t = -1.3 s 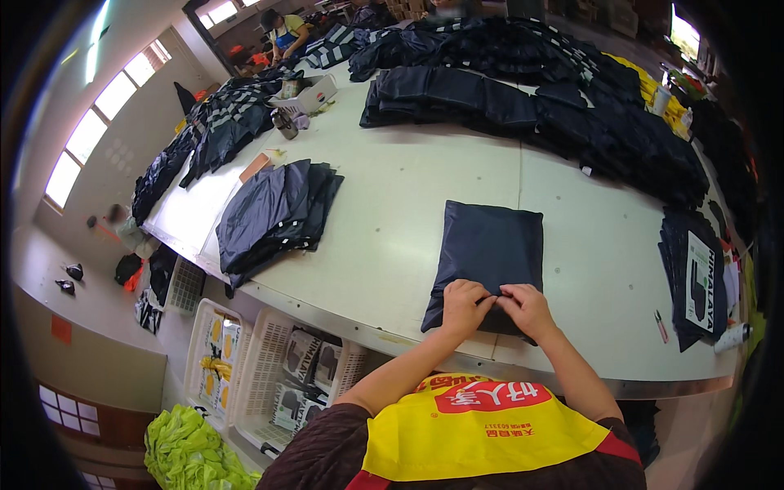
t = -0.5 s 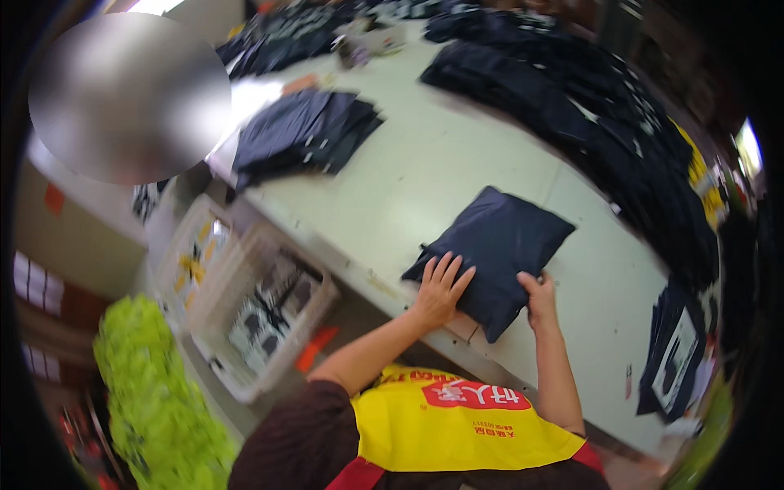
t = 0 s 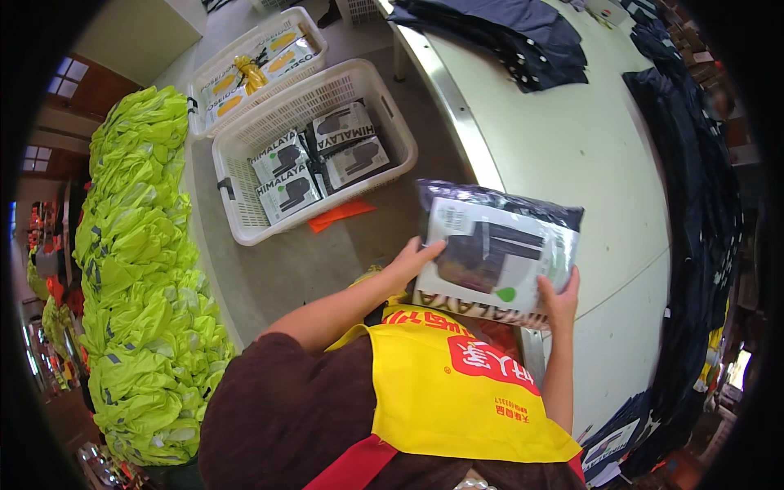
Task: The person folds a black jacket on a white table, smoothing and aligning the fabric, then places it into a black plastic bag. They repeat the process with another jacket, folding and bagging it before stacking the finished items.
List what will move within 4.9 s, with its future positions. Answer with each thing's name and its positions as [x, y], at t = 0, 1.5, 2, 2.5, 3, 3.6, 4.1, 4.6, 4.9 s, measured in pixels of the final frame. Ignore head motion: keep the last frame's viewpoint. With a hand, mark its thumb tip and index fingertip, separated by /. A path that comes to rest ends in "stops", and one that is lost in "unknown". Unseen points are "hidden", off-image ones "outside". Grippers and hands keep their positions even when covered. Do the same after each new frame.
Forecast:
dark navy hooded rain jacket: hidden hidden [398, 462] [412, 484] [466, 484] [518, 413] [405, 272] [521, 293] [573, 362]
left hand: [440, 242]/[431, 239] outside [434, 452]/[436, 447] [468, 468]/[471, 460] [519, 482]/[514, 481] [446, 355]/[432, 373] [415, 134]/[429, 128] [450, 188]/[473, 174] [504, 281]/[534, 264]
right hand: [541, 278]/[570, 263] [389, 389]/[389, 387] [405, 454]/[397, 448] [415, 468]/[405, 466] [430, 458]/[433, 443] [539, 421]/[550, 387] [414, 453]/[395, 395] [577, 406]/[585, 372] [608, 432]/[620, 405]

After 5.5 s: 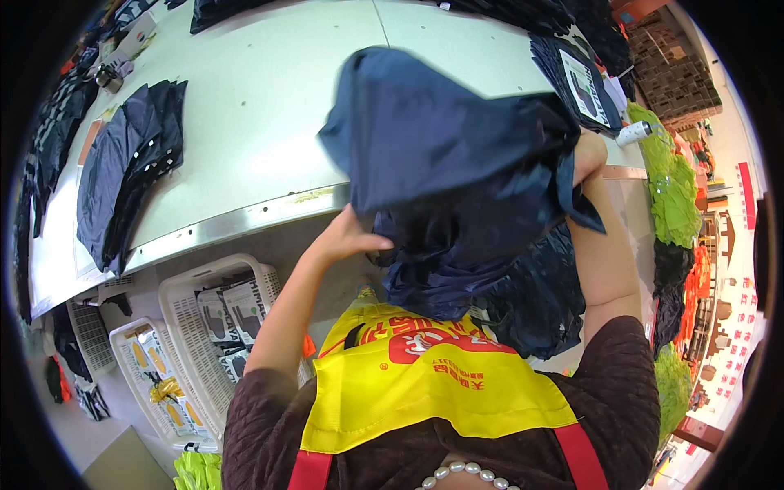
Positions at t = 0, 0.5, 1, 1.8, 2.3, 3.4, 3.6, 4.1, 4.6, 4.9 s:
dark navy hooded rain jacket: [447, 178] [381, 233] [393, 226] [424, 113] [411, 118] [438, 99] [430, 102] [430, 102] [441, 112] [444, 119]
left hand: [388, 243]/[377, 191] [348, 249]/[338, 216] [370, 230]/[359, 204] [345, 80]/[337, 68] [322, 103]/[320, 89] [355, 133]/[351, 127] [365, 127]/[342, 105] [377, 81]/[361, 67] [354, 75]/[358, 72] [326, 71]/[321, 65]
right hand: [547, 148]/[547, 140] [483, 302]/[481, 284] [541, 241]/[516, 205] [494, 98]/[503, 78] [501, 103]/[506, 91] [511, 112]/[507, 92] [491, 132]/[496, 104] [485, 117]/[491, 91] [463, 130]/[458, 111] [477, 137]/[470, 124]

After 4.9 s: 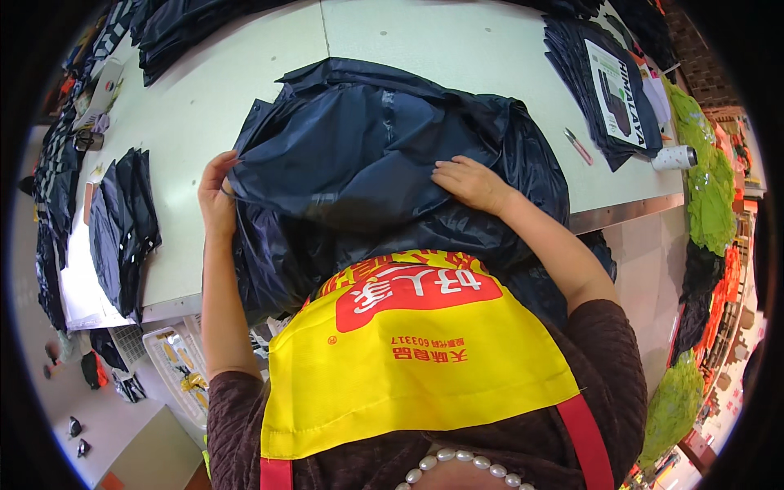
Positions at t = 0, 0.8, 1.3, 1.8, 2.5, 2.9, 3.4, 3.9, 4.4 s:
dark navy hooded rain jacket: [392, 190] [379, 188] [388, 193] [392, 183] [398, 162] [379, 167] [370, 171] [359, 173] [350, 184]
left hand: [235, 169]/[235, 155] [375, 236]/[378, 227] [370, 196]/[359, 142] [430, 183]/[421, 131] [451, 172]/[454, 135] [417, 186]/[417, 164] [304, 132]/[298, 131] [233, 129]/[220, 130] [274, 153]/[277, 159]
right hand: [448, 192]/[438, 177] [479, 126]/[485, 133] [496, 147]/[513, 150] [454, 96]/[466, 75] [478, 112]/[490, 78] [418, 150]/[419, 124] [398, 158]/[405, 130] [389, 199]/[363, 173] [390, 201]/[366, 175]

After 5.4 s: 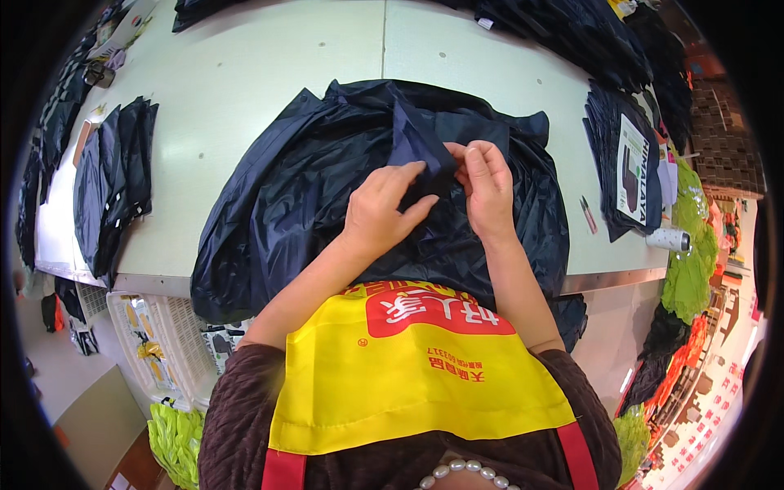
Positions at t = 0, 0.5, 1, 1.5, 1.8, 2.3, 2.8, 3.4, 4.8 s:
dark navy hooded rain jacket: [392, 202] [403, 215] [437, 219] [472, 257] [550, 318] [520, 313] [516, 305] [454, 230] [404, 224]
left hand: [425, 193]/[421, 170] [427, 161]/[395, 74] [442, 126]/[453, 124] [386, 143]/[401, 133] [415, 159]/[453, 152] [433, 364]/[511, 221] [533, 244]/[527, 179] [460, 130]/[442, 122] [387, 165]/[373, 162]
right hand: [469, 152]/[459, 141] [470, 169]/[468, 164] [514, 203]/[523, 188] [527, 270]/[542, 256] [521, 412]/[582, 288] [474, 284]/[497, 256] [551, 265]/[581, 217] [646, 193]/[645, 191] [649, 149]/[649, 148]

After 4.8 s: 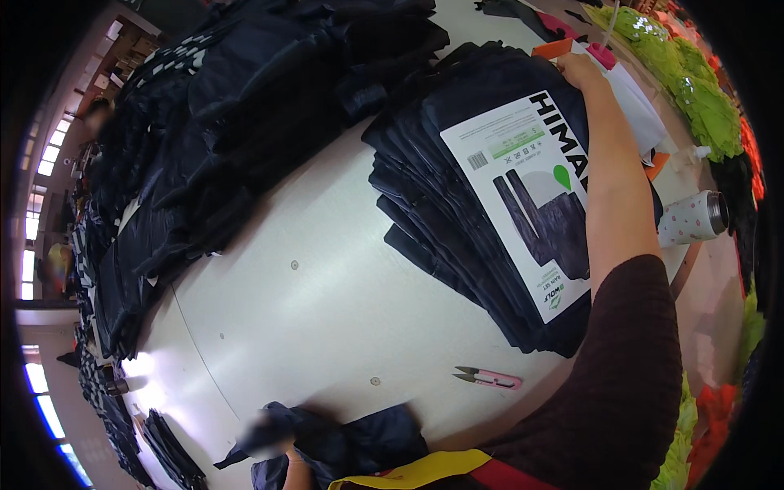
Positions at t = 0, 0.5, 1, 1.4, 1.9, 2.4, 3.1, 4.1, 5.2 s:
dark navy hooded rain jacket: [337, 441] [349, 455] [331, 448] [359, 430] [356, 431] [352, 429] [349, 434] [336, 436] [350, 432]
pack of blue face masks: [635, 110] [635, 110] [635, 110] [635, 110] [581, 92] [599, 46] [629, 105] [646, 126] [646, 126]
left hand: [291, 412]/[283, 411] [303, 422]/[293, 416] [305, 403]/[292, 397] [300, 399]/[293, 395] [294, 398]/[289, 397] [294, 404]/[277, 396] [288, 410]/[273, 398] [286, 405]/[273, 395] [296, 404]/[276, 393]
right hand: [563, 72]/[562, 69] [546, 59]/[534, 52] [627, 24]/[628, 30] [617, 3]/outside [584, 117]/[590, 100] [598, 46]/[597, 48] [621, 74]/[624, 73] [577, 82]/[579, 82] [600, 39]/[586, 26]

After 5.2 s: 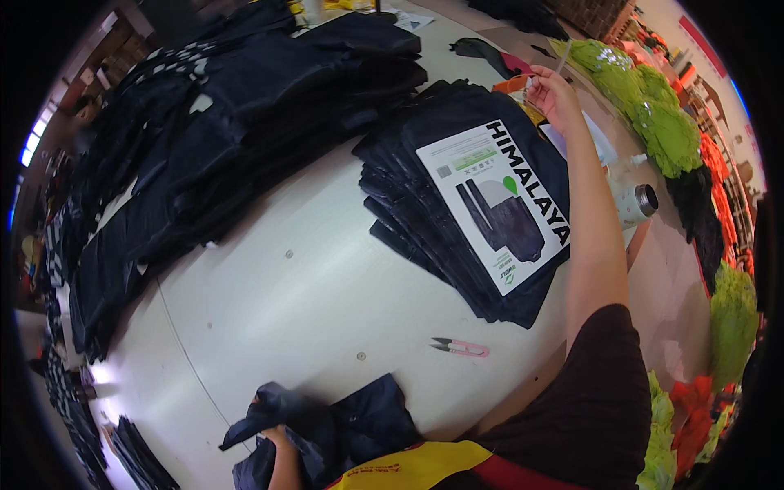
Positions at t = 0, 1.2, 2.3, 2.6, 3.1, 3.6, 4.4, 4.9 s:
dark navy hooded rain jacket: [328, 431] outside outside outside outside outside outside outside
thin rubber band: [528, 89] outside outside outside outside outside hidden hidden
left hand: [274, 405]/[254, 395] [340, 489]/[341, 463] outside/[325, 485] outside outside outside outside outside/[327, 471]
right hand: [541, 77]/[532, 67] outside outside/[396, 485] outside/[427, 477] outside outside outside outside

